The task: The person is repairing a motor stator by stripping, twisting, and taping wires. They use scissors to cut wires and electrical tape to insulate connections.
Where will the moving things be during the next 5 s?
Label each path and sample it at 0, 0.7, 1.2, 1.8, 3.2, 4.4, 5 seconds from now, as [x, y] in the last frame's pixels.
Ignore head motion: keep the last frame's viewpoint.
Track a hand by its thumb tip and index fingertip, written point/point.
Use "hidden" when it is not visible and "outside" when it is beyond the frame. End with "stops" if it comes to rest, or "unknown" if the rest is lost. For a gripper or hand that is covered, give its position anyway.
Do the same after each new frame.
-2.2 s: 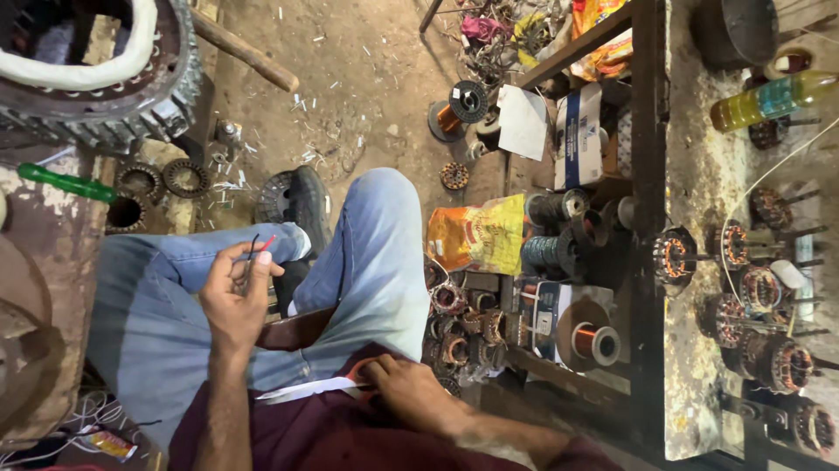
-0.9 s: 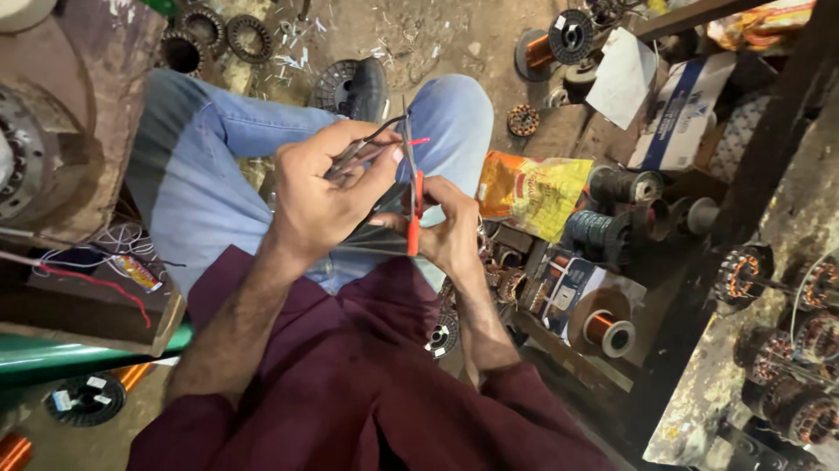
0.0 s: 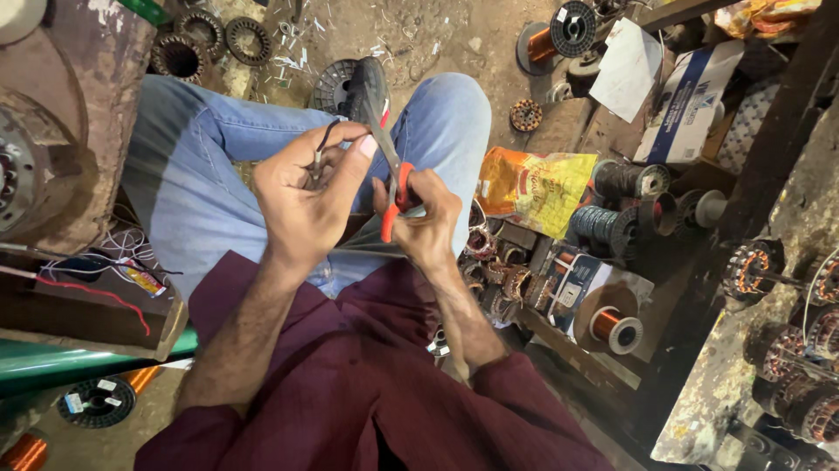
orange-handled scissors: [395, 173] [385, 171] [407, 171] [384, 174] [385, 214] [379, 303] [379, 303]
red lead wire: [372, 130] [367, 127] [321, 101] [331, 112] [289, 113] [315, 163] [339, 183]
black lead wire: [326, 135] [320, 127] [364, 149] [366, 147] [308, 172] [370, 192] [338, 203]
left hand: [365, 147]/[365, 134] [357, 136]/[360, 125] [353, 152]/[359, 131] [357, 156]/[355, 135] [341, 158]/[335, 137] [355, 200]/[356, 185] [352, 202]/[356, 188]
right hand: [375, 185]/[397, 191] [368, 184]/[385, 191] [360, 219]/[382, 174] [350, 216]/[378, 188] [360, 267]/[375, 230] [380, 183]/[384, 181] [383, 180]/[393, 204]

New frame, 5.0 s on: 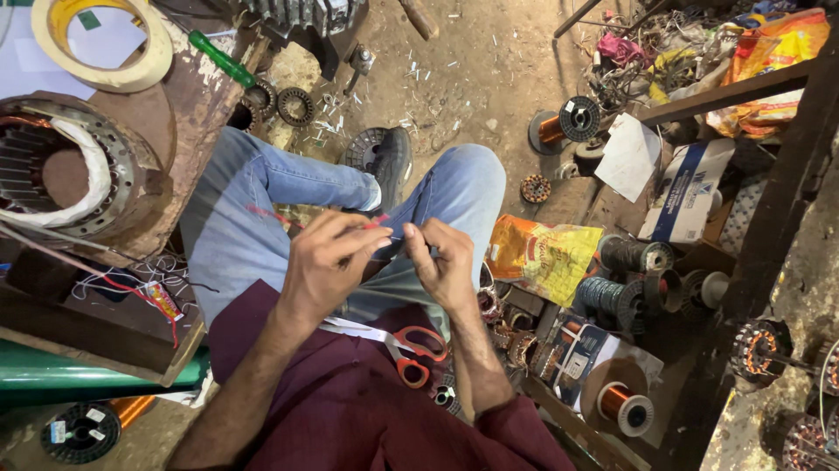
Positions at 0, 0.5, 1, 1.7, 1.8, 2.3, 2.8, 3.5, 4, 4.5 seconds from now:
red lead wire: [371, 225] [356, 217] [380, 243] [388, 237] [381, 234] [386, 241] [290, 252] [379, 243] [390, 260] [398, 264]
black lead wire: [368, 242] [344, 248] hidden hidden hidden [396, 244] hidden hidden hidden [385, 271]
left hand: [380, 242]/[385, 230] [371, 237]/[366, 238] [373, 240]/[373, 233] [370, 235]/[374, 233] [364, 233]/[368, 229] [377, 238]/[381, 236] [360, 241]/[376, 234] [373, 263]/[379, 250] [387, 267]/[373, 268] [372, 273]/[380, 269]
right hand: [408, 226]/[414, 248] [525, 213]/[500, 214] [398, 246]/[394, 231] [420, 224]/[422, 242] [411, 236]/[416, 227] [409, 233]/[410, 242] [508, 212]/[522, 180] [392, 260]/[389, 246] [401, 264]/[401, 262] [413, 266]/[410, 252]

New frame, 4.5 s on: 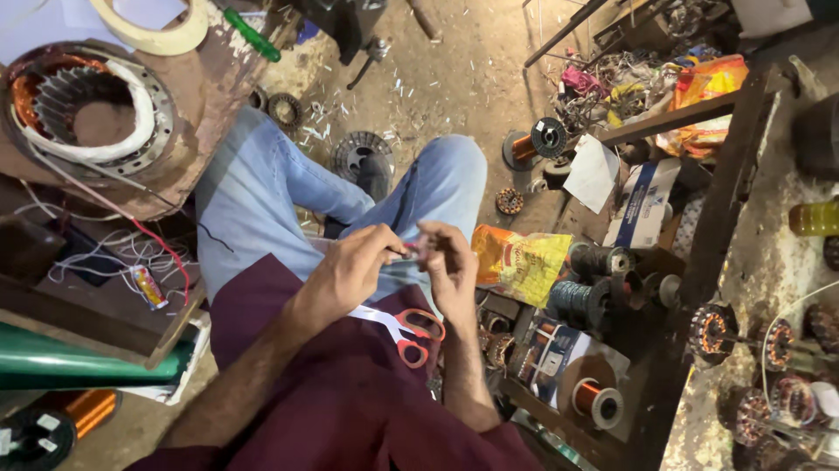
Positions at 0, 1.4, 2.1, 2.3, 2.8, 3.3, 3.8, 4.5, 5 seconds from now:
red lead wire: [410, 246] [379, 240] [146, 250] [238, 162] [262, 195] [238, 239] [209, 290] [82, 214] [55, 228]
black lead wire: [397, 253] [355, 247] hidden hidden hidden hidden hidden hidden hidden
left hand: [387, 253]/[396, 248] [183, 228]/[172, 182] [261, 174]/[235, 164] [241, 155]/[221, 146] [217, 189]/[224, 164] [57, 278]/[54, 281] [204, 300]/[203, 268] [226, 166]/[223, 147] [232, 166]/[216, 152]
right hand: [423, 250]/[419, 236] [426, 169]/[420, 168] [279, 117]/[271, 83] [277, 120]/[261, 110] [287, 189]/[285, 196] [323, 183]/[322, 191] [281, 194]/[275, 185] [313, 172]/[308, 163] [250, 163]/[246, 150]

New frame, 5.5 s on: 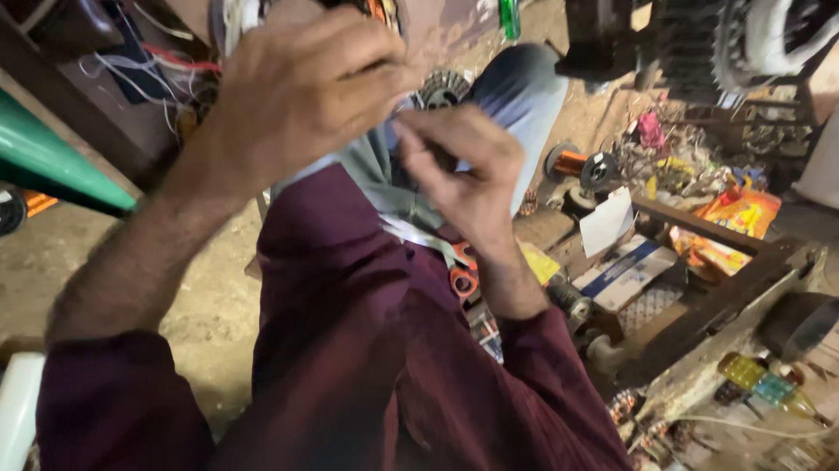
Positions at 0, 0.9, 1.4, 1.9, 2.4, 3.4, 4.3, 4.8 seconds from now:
red lead wire: [177, 59] [405, 74] [414, 86] [319, 59] [194, 90] [191, 74] [194, 67] [198, 68]
left hand: [406, 97]/[402, 80] [393, 83]/[390, 64] [385, 89]/[390, 66] [347, 79]/[342, 59] [407, 85]/[419, 50] [399, 82]/[415, 49] [405, 83]/[417, 51] [404, 87]/[411, 54]
right hand: [422, 106]/[429, 87] [430, 99]/[425, 86] [419, 99]/[427, 79] [418, 105]/[431, 93] [425, 111]/[439, 103] [437, 92]/[451, 83] [456, 79]/[444, 88] [462, 85]/[438, 99]

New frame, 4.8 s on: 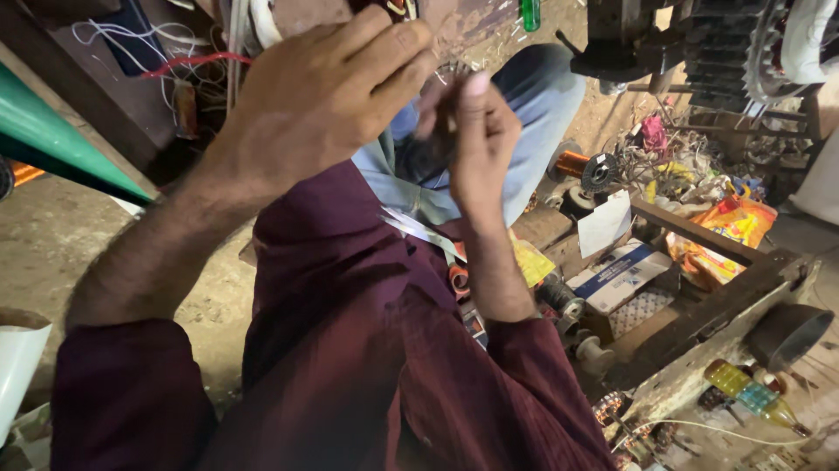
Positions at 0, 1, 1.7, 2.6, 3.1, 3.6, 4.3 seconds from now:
right hand: [467, 83]/[442, 96] [437, 86]/[437, 78] [436, 87]/[455, 72] [454, 79]/[440, 94] [449, 85]/[434, 88] [442, 83]/[455, 75] [421, 84]/[478, 71]

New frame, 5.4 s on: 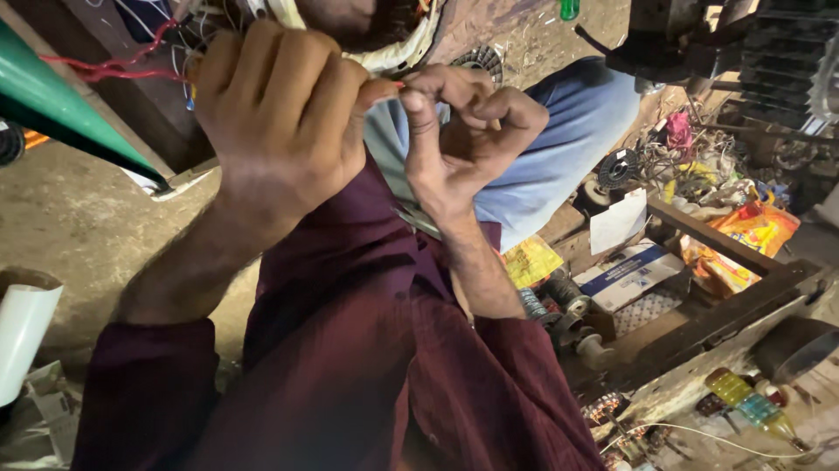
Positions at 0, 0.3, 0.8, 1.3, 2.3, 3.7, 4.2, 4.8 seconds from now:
red lead wire: [397, 86] [398, 78] [399, 76] [392, 67] [356, 66] [349, 73] [347, 87] [345, 106]
left hand: [392, 72]/[339, 77] [358, 95]/[366, 75] [375, 77]/[353, 55] [372, 67]/[344, 51] [274, 106]/[258, 83] [351, 93]/[330, 65] [378, 140]/[349, 105] [419, 216]/[429, 192]
right hand: [414, 88]/[479, 104] [422, 86]/[486, 106] [431, 83]/[486, 107] [428, 51]/[422, 39] [416, 42]/[413, 36] [431, 39]/outside [506, 19]/outside outside

